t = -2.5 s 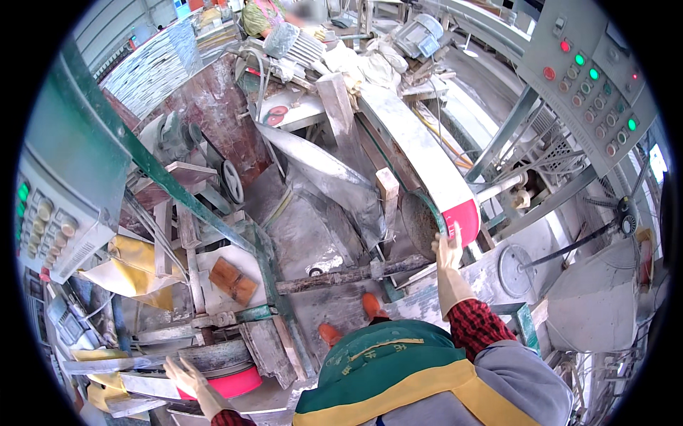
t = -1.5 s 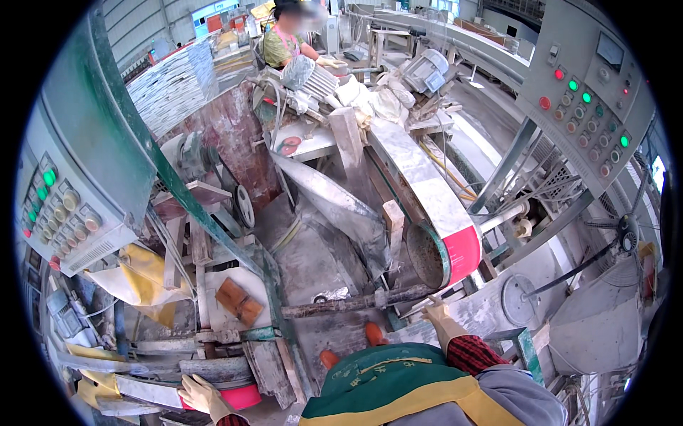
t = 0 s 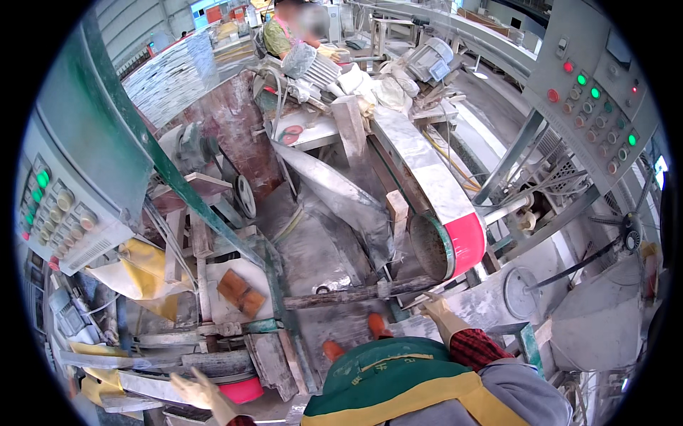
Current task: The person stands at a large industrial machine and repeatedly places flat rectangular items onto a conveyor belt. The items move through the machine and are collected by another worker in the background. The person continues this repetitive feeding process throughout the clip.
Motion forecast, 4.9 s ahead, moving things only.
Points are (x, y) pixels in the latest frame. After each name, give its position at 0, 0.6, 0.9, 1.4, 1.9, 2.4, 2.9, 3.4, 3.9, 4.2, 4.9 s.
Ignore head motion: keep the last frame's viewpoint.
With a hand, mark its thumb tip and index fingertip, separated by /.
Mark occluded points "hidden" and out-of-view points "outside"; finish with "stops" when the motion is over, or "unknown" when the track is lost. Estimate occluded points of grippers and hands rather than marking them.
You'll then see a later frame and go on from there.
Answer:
white marble tile: (164, 391) (188, 396) (218, 390) (399, 255) (464, 219) (465, 213) (457, 207) stops
left hand: (190, 371)/(170, 375) (192, 384)/(177, 387) (228, 384)/(206, 383) (387, 298)/(384, 267) (282, 331)/(270, 314) (272, 345)/(259, 328) (186, 357)/(174, 349) (195, 367)/(185, 368) (197, 368)/(185, 368) (200, 367)/(187, 368) (206, 368)/(191, 368)
right hand: (423, 303)/(423, 292) (420, 299)/(419, 289) (391, 300)/(389, 289) (379, 281)/(383, 260) (452, 230)/(469, 223) (453, 225)/(468, 226) (452, 263)/(465, 254) (431, 299)/(434, 291) (420, 300)/(420, 290) (427, 305)/(427, 296) (421, 308)/(420, 298)

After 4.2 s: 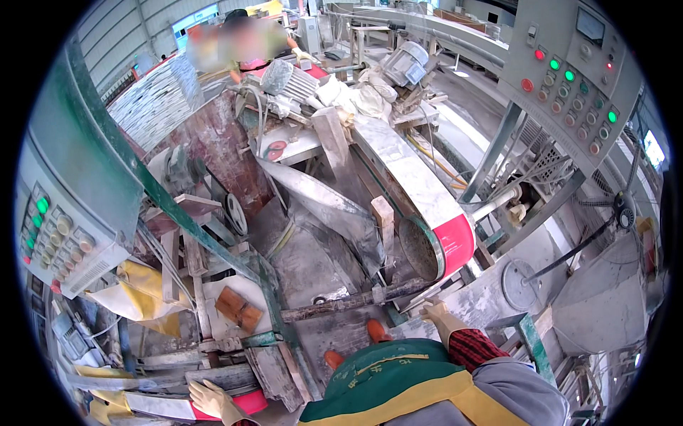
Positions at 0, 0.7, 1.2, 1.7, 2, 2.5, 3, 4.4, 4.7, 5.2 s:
white marble tile: (179, 408) (179, 408) (179, 408) (179, 408) (185, 406) (224, 399) (406, 252) (445, 216) (440, 210) (440, 210)
left hand: (203, 382)/(190, 383) (209, 382)/(194, 383) (215, 383)/(198, 384) (195, 379)/(174, 383) (189, 391)/(173, 398) (232, 393)/(212, 391) (383, 309)/(381, 277) (277, 367)/(270, 359) (206, 369)/(197, 364) (201, 385)/(189, 387)
right hand: (423, 307)/(422, 298) (416, 310)/(415, 300) (414, 312)/(410, 301) (418, 311)/(416, 299) (412, 307)/(409, 297) (377, 311)/(374, 302) (403, 261)/(417, 240) (444, 223)/(457, 218) (438, 262)/(450, 249) (427, 303)/(427, 294)

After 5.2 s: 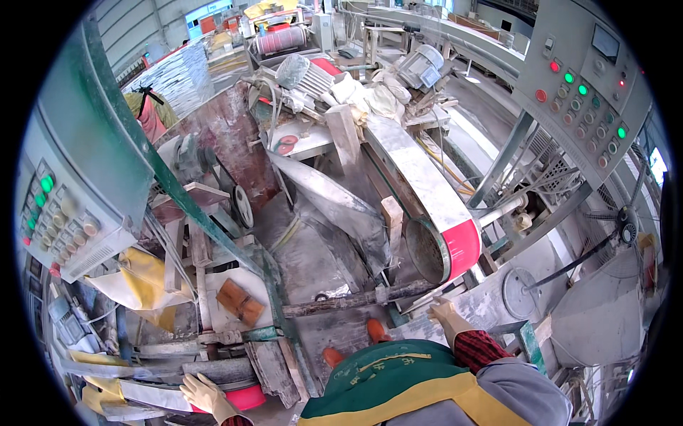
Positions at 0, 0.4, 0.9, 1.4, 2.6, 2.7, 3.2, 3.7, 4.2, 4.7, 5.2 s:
white marble tile: (177, 399) (177, 399) (186, 398) (275, 344) (464, 219) (458, 220) (454, 216) stops
left hand: (198, 377)/(186, 377) (188, 376)/(167, 377) (187, 387)/(175, 389) (285, 348)/(268, 334) (260, 356)/(249, 349) (265, 358)/(254, 350) (204, 359)/(196, 352) (200, 375)/(186, 373) (202, 374)/(188, 372) (207, 375)/(192, 372) (193, 373)/(176, 373)
right hand: (430, 306)/(431, 297) (420, 301)/(420, 291) (418, 304)/(419, 295) (365, 311)/(360, 303) (451, 235)/(473, 226) (450, 235)/(470, 229) (442, 263)/(456, 253) (435, 319)/(438, 307) (406, 311)/(405, 300) (422, 318)/(422, 306) (416, 318)/(414, 307)

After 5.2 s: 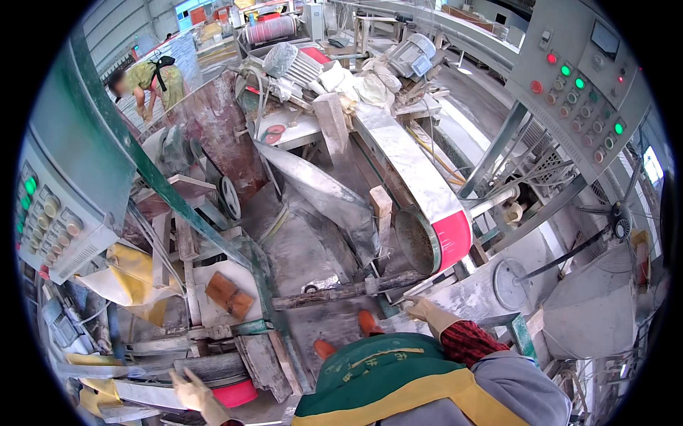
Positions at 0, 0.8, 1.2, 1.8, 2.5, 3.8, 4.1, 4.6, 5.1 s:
white marble tile: (171, 397) (197, 394) (317, 302) (451, 223) (453, 217) (441, 206) stops
left hand: (185, 370)/(168, 370) (207, 387)/(187, 390) (320, 321)/(301, 299) (294, 338)/(286, 323) (283, 336)/(279, 325) (193, 370)/(179, 370) (196, 371)/(181, 371) (211, 369)/(186, 369) (221, 370)/(191, 369)
right hand: (408, 309)/(405, 298) (384, 310)/(379, 297) (337, 304)/(334, 291) (445, 233)/(462, 224) (443, 226)/(459, 223) (389, 300)/(387, 288) (422, 305)/(421, 296) (419, 300)/(418, 291) (408, 303)/(407, 294)

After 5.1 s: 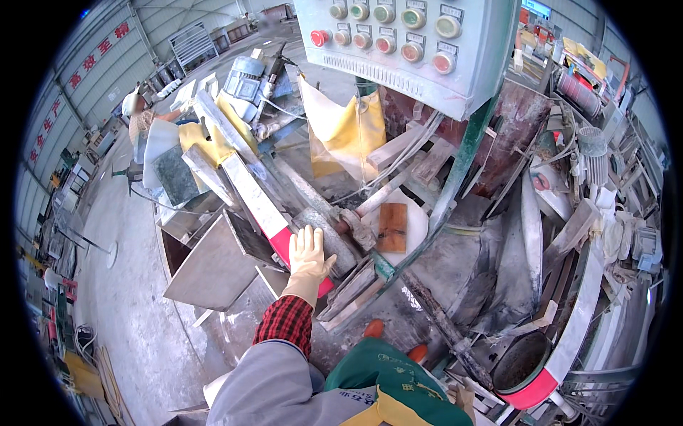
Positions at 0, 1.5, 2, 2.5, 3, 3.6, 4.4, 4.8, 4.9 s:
white marble tile: (273, 224) (414, 294) (554, 371) (561, 376) (565, 379) (569, 366) stops
left hand: (334, 257)/(319, 229) (392, 307)/(389, 276) (434, 301)/(453, 278) (301, 237)/(283, 221) (307, 236)/(291, 220) (300, 225)/(294, 213) (308, 233)/(302, 218) stops
right hand: (458, 384)/(463, 378) (445, 336)/(449, 324) (523, 370)/(540, 372) (539, 377)/(547, 386) (547, 378)/(537, 377) (463, 414)/(460, 416) (457, 382)/(468, 376) stops

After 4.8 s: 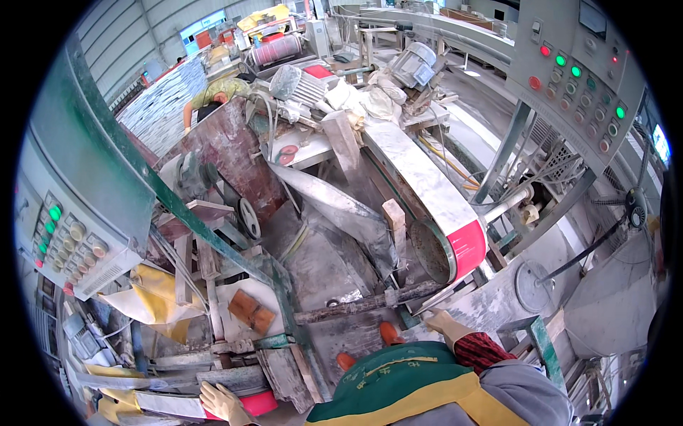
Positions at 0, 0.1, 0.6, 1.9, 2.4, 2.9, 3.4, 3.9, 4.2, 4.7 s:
white marble tile: (189, 407) (189, 407) (189, 407) (189, 407) (211, 405) (338, 310) (465, 233) (460, 222) stops
left hand: (218, 387)/(203, 384) (219, 387)/(203, 384) (223, 386)/(207, 383) (205, 387)/(183, 388) (214, 397)/(196, 398) (338, 325)/(321, 306) (304, 336)/(295, 318) (222, 387)/(209, 385) stops
right hand: (427, 322)/(427, 308) (425, 321)/(424, 306) (421, 322)/(419, 314) (422, 324)/(420, 314) (409, 320)/(407, 308) (345, 313)/(341, 301) (459, 242)/(478, 232) (456, 232)/(475, 225) (456, 231)/(480, 225) (461, 232)/(467, 227)

